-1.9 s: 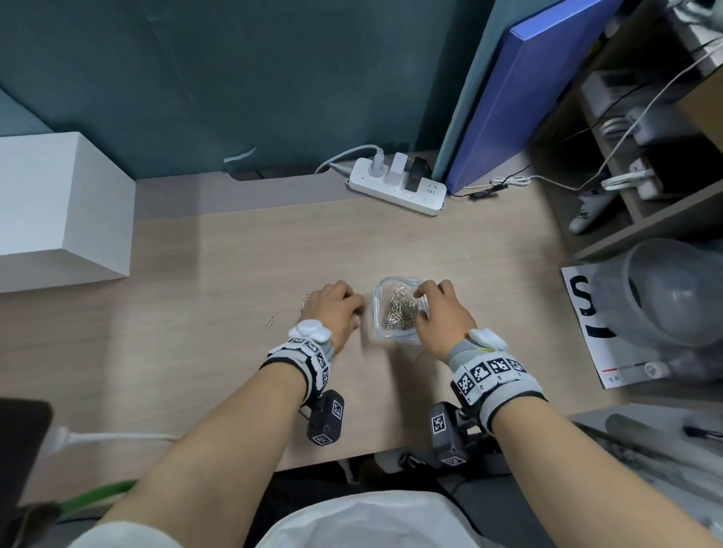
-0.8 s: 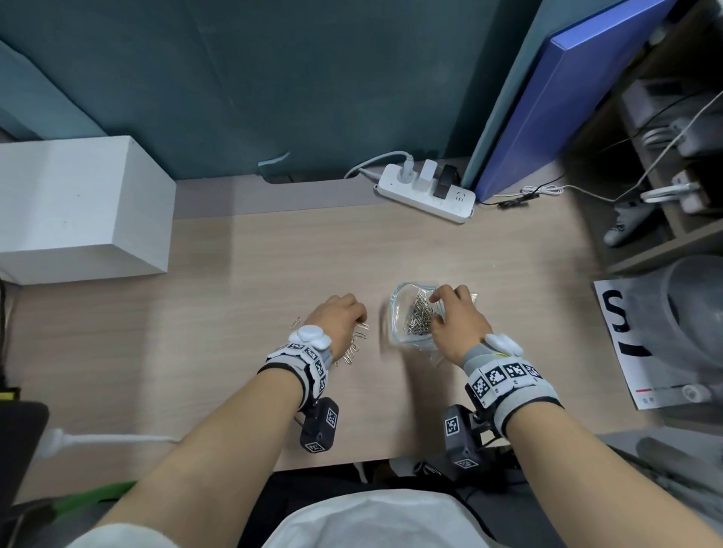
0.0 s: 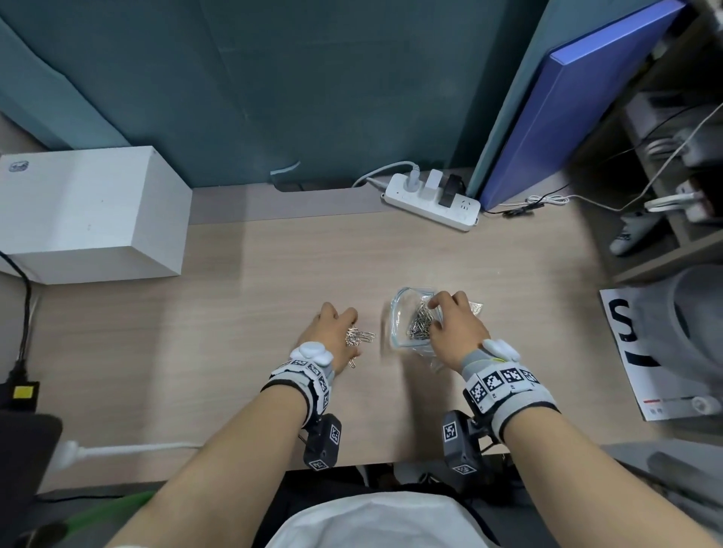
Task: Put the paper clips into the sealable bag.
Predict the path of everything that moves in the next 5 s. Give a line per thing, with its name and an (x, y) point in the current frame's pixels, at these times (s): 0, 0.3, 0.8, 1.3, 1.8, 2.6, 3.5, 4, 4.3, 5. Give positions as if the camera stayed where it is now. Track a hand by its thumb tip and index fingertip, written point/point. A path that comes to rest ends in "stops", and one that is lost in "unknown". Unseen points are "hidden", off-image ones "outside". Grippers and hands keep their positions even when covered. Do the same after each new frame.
bunch of silver paper clips: (358, 338) (362, 337) (399, 313) (352, 357) (363, 349) (367, 354) (375, 345) (375, 342) (364, 346) (340, 353)
left hand: (360, 349)/(353, 327) (352, 338)/(352, 331) (406, 317)/(401, 313) (345, 377)/(376, 332) (348, 339)/(355, 338) (381, 333)/(383, 304) (367, 327)/(375, 322) (377, 325)/(383, 317) (375, 352)/(382, 345) (336, 361)/(343, 348)
right hand: (438, 323)/(432, 308) (438, 325)/(431, 310) (435, 324)/(428, 311) (440, 325)/(433, 310) (441, 325)/(433, 310) (443, 328)/(435, 313) (444, 330)/(435, 314) (445, 329)/(436, 313) (446, 335)/(437, 318) (440, 338)/(423, 319)

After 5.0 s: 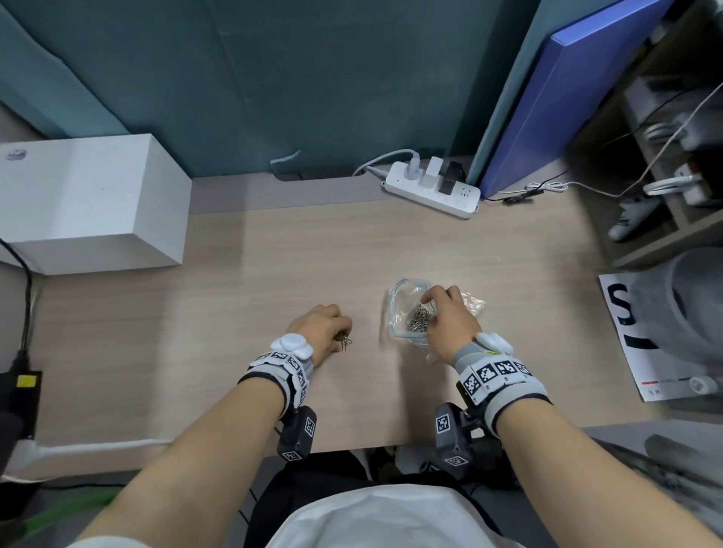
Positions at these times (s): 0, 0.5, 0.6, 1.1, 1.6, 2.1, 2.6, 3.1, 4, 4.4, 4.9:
bunch of silver paper clips: (342, 340) (345, 337) (348, 332) (349, 336) (353, 335) (352, 339) (348, 338) (347, 343) (391, 313) (358, 342) (378, 329)
left hand: (338, 348)/(345, 334) (337, 330)/(343, 328) (351, 321)/(355, 317) (347, 329)/(347, 307) (348, 334)/(348, 327) (346, 336)/(345, 332) (341, 336)/(343, 326) (345, 353)/(353, 338) (391, 318)/(396, 307) (357, 350)/(363, 332) (357, 337)/(360, 336)

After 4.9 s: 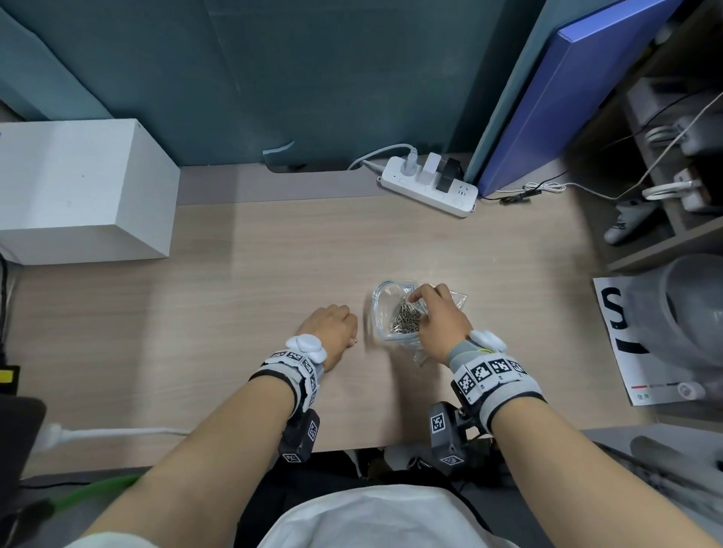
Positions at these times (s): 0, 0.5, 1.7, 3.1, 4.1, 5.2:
bunch of silver paper clips: (370, 329) (393, 314) (332, 340) (338, 337) (339, 345) (339, 345)
left hand: (349, 336)/(351, 334) (389, 317)/(389, 309) (326, 343)/(325, 337) (333, 323)/(351, 320) (340, 339)/(332, 334) (328, 350)/(330, 343)
right hand: (432, 322)/(411, 305) (429, 321)/(409, 303) (428, 317)/(406, 300) (428, 319)/(408, 302) (430, 316)/(409, 300) (392, 324)/(379, 309)

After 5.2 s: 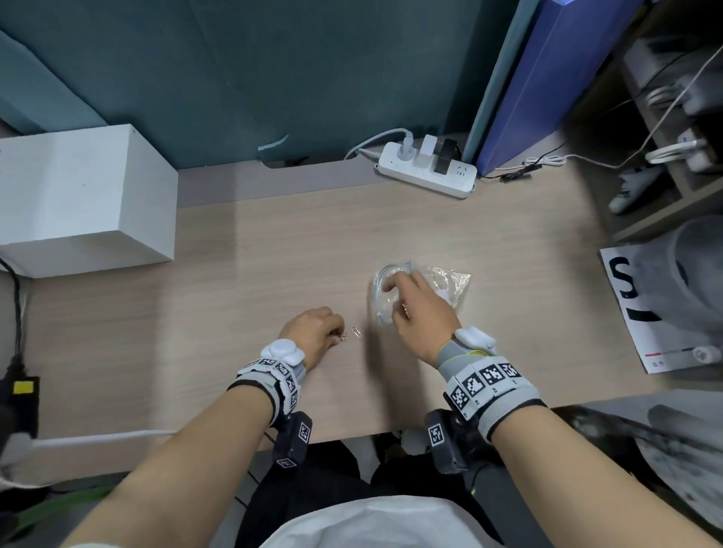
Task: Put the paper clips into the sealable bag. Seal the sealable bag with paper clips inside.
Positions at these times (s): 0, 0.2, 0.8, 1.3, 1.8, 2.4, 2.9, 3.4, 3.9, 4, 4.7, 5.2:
clear sealable plastic bag: (417, 293) (417, 297) (417, 297) (417, 297) (417, 297) (419, 293) (393, 301) (334, 273) (302, 267) (302, 282) (306, 321) (312, 320)
bunch of silver paper clips: (348, 334) (352, 337) (355, 336) (357, 340) (356, 315) (408, 294) (393, 319) (327, 303) (294, 298) (299, 313) (304, 344) (308, 342)
left hand: (337, 339)/(339, 333) (344, 341)/(345, 336) (352, 337)/(352, 331) (346, 330)/(352, 325) (350, 316)/(350, 315) (397, 291)/(406, 282) (363, 299)/(365, 300) (290, 254)/(294, 252) (252, 242)/(249, 242) (254, 253)/(248, 252) (319, 286)/(314, 287) (327, 287)/(323, 285)
right hand: (398, 309)/(385, 294) (368, 346)/(358, 339) (354, 344)/(361, 338) (359, 344)/(357, 343) (369, 325)/(368, 321) (419, 291)/(411, 277) (406, 290)/(402, 251) (397, 260)/(386, 266) (367, 251)/(358, 257) (364, 263)/(350, 269) (334, 302)/(334, 300) (335, 292)/(335, 297)

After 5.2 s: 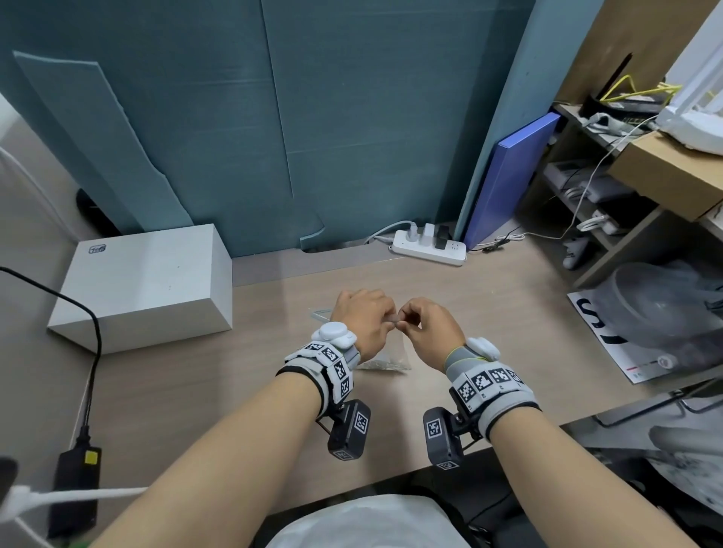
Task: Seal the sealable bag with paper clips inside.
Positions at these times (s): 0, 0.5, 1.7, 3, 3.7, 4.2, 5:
clear sealable plastic bag: (384, 348) (381, 344) (383, 339) (382, 345) (394, 326) (393, 312) (388, 320)
bunch of silver paper clips: (382, 366) (378, 363) (383, 356) (387, 360) (394, 348) (401, 337) (396, 347)
left hand: (394, 320)/(391, 318) (387, 315)/(380, 313) (379, 307)/(373, 307) (372, 317)/(363, 319) (357, 296)/(349, 301) (354, 285)/(344, 300) (369, 354)/(369, 357)
right hand: (398, 325)/(401, 327) (398, 323)/(402, 323) (389, 314)/(394, 315) (371, 318)/(374, 318) (421, 290)/(431, 291) (417, 278)/(431, 283) (422, 344)/(421, 344)

